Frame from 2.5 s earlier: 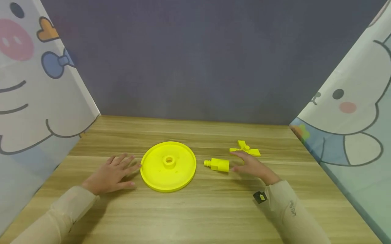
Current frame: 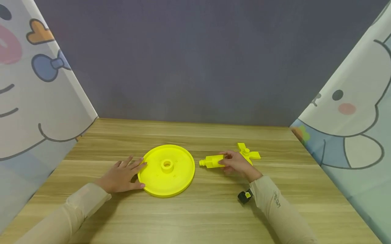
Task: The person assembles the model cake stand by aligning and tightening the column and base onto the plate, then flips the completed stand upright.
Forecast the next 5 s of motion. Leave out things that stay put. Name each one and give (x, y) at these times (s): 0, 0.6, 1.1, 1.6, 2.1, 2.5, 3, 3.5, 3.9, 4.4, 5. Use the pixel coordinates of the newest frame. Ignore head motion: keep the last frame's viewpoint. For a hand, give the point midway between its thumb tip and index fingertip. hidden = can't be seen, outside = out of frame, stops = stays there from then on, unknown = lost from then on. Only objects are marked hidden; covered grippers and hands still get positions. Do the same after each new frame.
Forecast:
yellow threaded column: (213, 161) (207, 156) (204, 157) (200, 157) (196, 155) (192, 153) (187, 153) (182, 153) (180, 155) stops
right hand: (218, 160) (214, 156) (210, 156) (206, 156) (202, 154) (198, 153) (192, 153) (187, 153) (184, 154) (182, 155) (181, 155)

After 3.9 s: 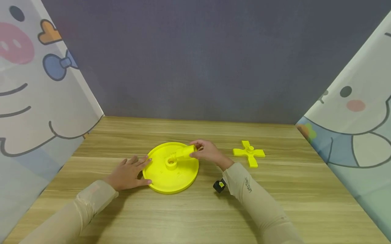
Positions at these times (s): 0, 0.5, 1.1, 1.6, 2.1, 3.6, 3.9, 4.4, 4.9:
yellow threaded column: (183, 152) (181, 154) (181, 154) (180, 154) (178, 154) (171, 154) stops
right hand: (188, 152) (185, 153) (185, 153) (183, 152) (179, 151) (165, 151) (164, 152) (160, 152) (168, 149)

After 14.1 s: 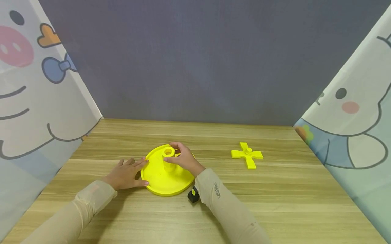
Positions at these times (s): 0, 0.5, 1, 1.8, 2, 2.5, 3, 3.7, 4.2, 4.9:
right hand: (164, 153) (164, 153) (164, 154) (162, 155) (164, 153) (164, 154) (162, 154) (163, 155) (182, 143) (231, 144)

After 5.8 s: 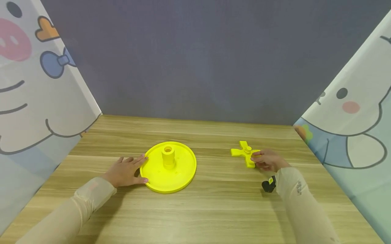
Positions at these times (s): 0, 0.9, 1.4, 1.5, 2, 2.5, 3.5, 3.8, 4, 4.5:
yellow cross-shaped base: (247, 153) (244, 153) (236, 154) (235, 154) (233, 154) (233, 152) (212, 140) (204, 135) (201, 135) (193, 134)
right hand: (254, 160) (251, 166) (246, 165) (245, 164) (241, 159) (247, 153) (226, 146) (217, 143) (214, 142) (205, 142)

